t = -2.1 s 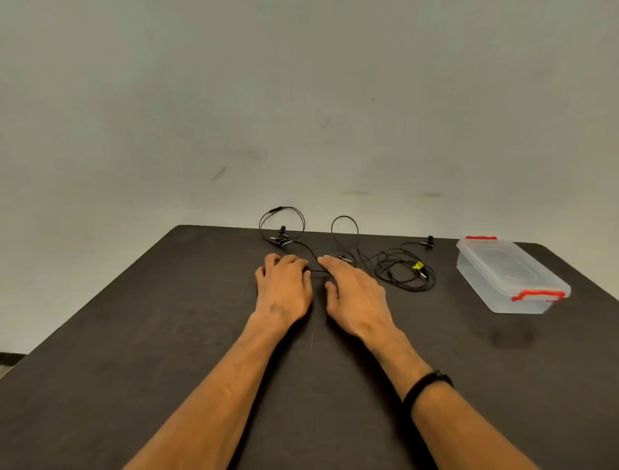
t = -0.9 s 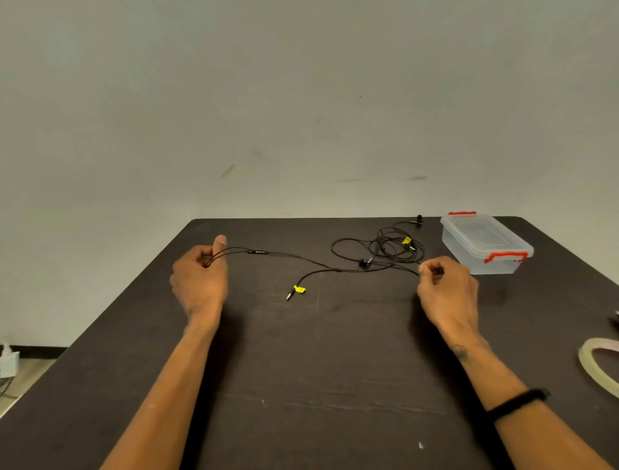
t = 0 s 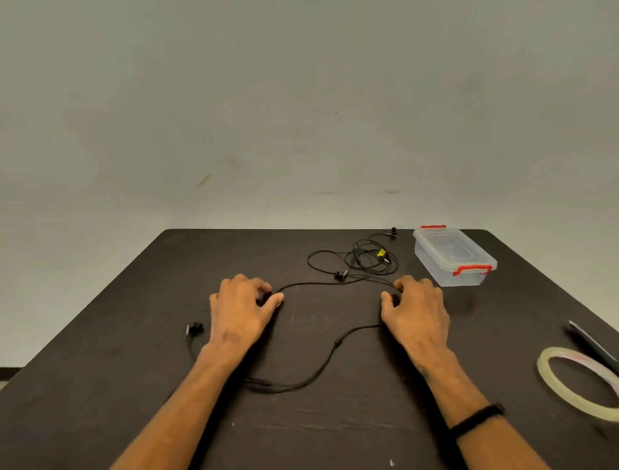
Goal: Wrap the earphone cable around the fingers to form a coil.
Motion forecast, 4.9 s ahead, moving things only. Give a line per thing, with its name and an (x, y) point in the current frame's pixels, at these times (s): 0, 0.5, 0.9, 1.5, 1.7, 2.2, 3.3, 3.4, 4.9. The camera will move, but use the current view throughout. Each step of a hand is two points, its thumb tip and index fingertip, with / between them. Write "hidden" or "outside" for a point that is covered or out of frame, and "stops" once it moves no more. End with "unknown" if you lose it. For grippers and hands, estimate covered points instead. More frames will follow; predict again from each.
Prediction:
black wired earphones with yellow tag: (334, 345) (332, 325) (322, 317) (261, 312) (269, 299) (243, 295) (305, 293) (307, 291) (302, 286)
left hand: (281, 293)/(271, 289) (337, 294)/(340, 304) (320, 308)/(331, 292) (236, 314)/(205, 266) (297, 285)/(278, 234) (320, 300)/(315, 314) (298, 292)/(293, 306) (301, 294)/(296, 308) (288, 290)/(285, 300)
right hand: (384, 295)/(398, 285) (338, 279)/(331, 302) (324, 317)/(314, 320) (382, 289)/(367, 277) (359, 296)/(342, 276) (327, 303)/(320, 295) (384, 284)/(374, 288) (395, 288)/(384, 281) (398, 272)/(392, 265)

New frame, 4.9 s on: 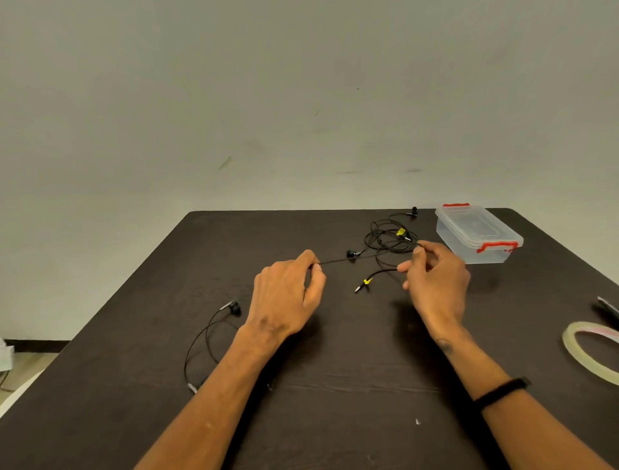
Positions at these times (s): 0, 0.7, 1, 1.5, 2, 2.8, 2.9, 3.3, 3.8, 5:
black wired earphones with yellow tag: (327, 263) (338, 269) (333, 257) (343, 269) (357, 271) (367, 264) (369, 264) (344, 253) (346, 292) (338, 297)
left hand: (314, 265)/(311, 275) (328, 270)/(324, 278) (308, 259)/(305, 269) (337, 274)/(331, 280) (308, 257)/(304, 266) (316, 257)/(307, 273) (308, 259)/(298, 278) (249, 236)/(259, 249) (347, 270)/(352, 279) (321, 263)/(322, 235)
right hand: (422, 249)/(415, 242) (367, 271)/(358, 275) (395, 264)/(386, 253) (358, 268)/(354, 275) (420, 258)/(423, 233) (386, 256)/(384, 253) (399, 256)/(397, 252) (455, 274)/(455, 254) (354, 257)/(333, 277) (344, 266)/(357, 290)

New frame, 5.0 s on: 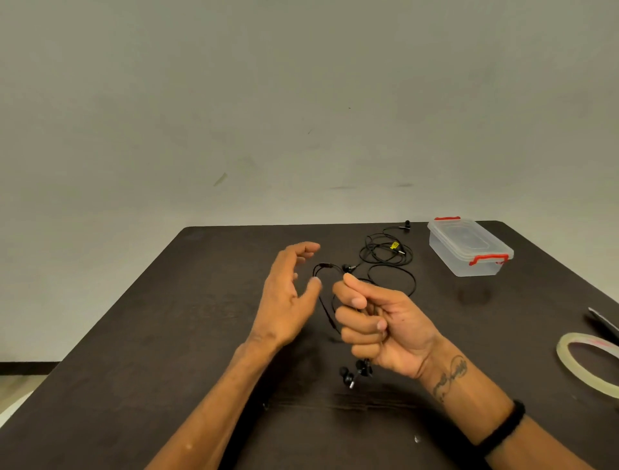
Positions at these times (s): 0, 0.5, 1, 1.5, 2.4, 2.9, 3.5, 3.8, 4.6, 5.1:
black wired earphones with yellow tag: (334, 312) (337, 299) (334, 297) (319, 303) (369, 293) (334, 311) (346, 307) (370, 281) (337, 322) (344, 321)
left hand: (317, 278)/(317, 250) (323, 270)/(291, 304) (280, 254)/(264, 296) (283, 264)/(266, 299) (359, 312)/(331, 326) (323, 268)/(307, 306) (336, 299)/(327, 328) (352, 297)/(329, 329) (306, 251)/(285, 289) (340, 278)/(316, 310)
right hand: (339, 281)/(353, 305) (346, 279)/(367, 310) (345, 272)/(369, 310) (321, 300)/(353, 334) (376, 247)/(356, 286) (338, 286)/(337, 332) (402, 237)/(341, 291) (453, 228)/(357, 232) (356, 261)/(304, 315) (398, 237)/(326, 312)

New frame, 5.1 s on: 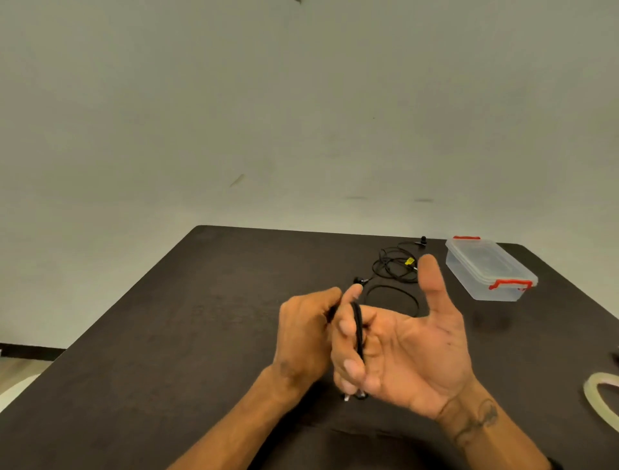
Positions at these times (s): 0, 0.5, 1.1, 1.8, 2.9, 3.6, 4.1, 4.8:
black wired earphones with yellow tag: (359, 339) (421, 289) (370, 339) (367, 331) (365, 333) (373, 325) (413, 288) (355, 362)
left hand: (356, 292)/(328, 324) (389, 327)/(357, 354) (349, 280)/(322, 307) (346, 320)/(351, 339) (305, 253)/(283, 291) (344, 327)/(342, 336) (396, 328)/(360, 357) (343, 278)/(316, 315)
right hand: (424, 256)/(343, 329) (512, 252)/(420, 241) (386, 273)/(338, 333) (441, 253)/(343, 309) (366, 298)/(331, 316) (455, 252)/(337, 298) (500, 251)/(395, 246) (356, 290)/(371, 375)

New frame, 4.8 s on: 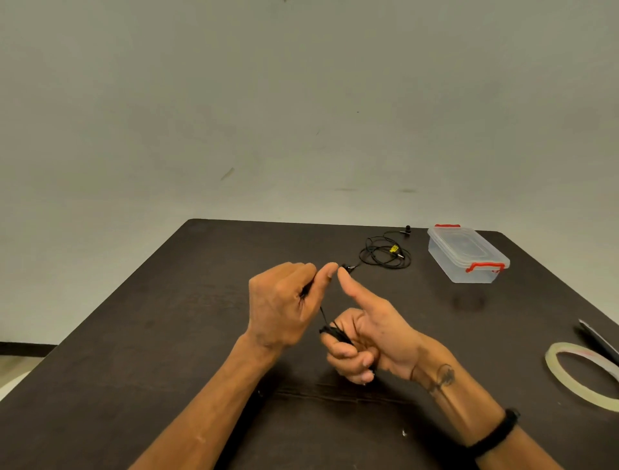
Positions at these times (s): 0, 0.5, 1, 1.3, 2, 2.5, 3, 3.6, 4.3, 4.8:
black wired earphones with yellow tag: (339, 335) (354, 316) (367, 307) (363, 313) (361, 311) (345, 292) (338, 293) (340, 293) (351, 285) (346, 286)
left hand: (327, 261)/(303, 295) (351, 276)/(351, 303) (344, 274)/(358, 262) (361, 304)/(373, 265) (362, 293)/(367, 308) (338, 272)/(347, 283) (331, 274)/(341, 277) (334, 279)/(338, 273) (340, 280)/(336, 268) (328, 293)/(332, 286)
right hand: (339, 271)/(353, 346) (389, 239)/(392, 303) (406, 236)/(405, 298) (395, 240)/(399, 300) (371, 254)/(403, 302) (355, 274)/(351, 286) (347, 280)/(344, 284) (351, 289)/(347, 296) (364, 281)/(359, 285) (357, 285)/(351, 290)

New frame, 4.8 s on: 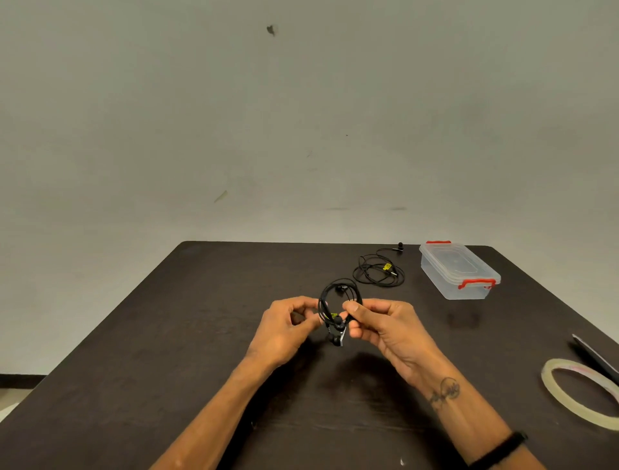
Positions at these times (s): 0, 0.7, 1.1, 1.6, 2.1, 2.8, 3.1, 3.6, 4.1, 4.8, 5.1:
black wired earphones with yellow tag: (339, 308) (336, 316) (339, 318) (347, 313) (342, 303) (343, 310) (335, 313) (339, 307) (346, 304) (350, 300) (331, 310)
left hand: (322, 315)/(326, 308) (319, 304)/(324, 300) (323, 290)/(335, 315) (319, 311)/(323, 311) (318, 312)/(323, 309) (328, 291)/(339, 311) (351, 311)/(340, 323) (333, 312)/(324, 300) (316, 293)/(315, 315) (326, 302)/(326, 312) (308, 291)/(307, 300)
right hand: (350, 307)/(344, 312) (347, 313)/(344, 319) (349, 313)/(346, 318) (365, 308)/(360, 315) (355, 309)/(353, 308) (352, 311)/(351, 317) (347, 309)/(344, 313) (354, 304)/(348, 311) (362, 299)/(354, 305) (368, 300)/(366, 299) (340, 318)/(340, 310)

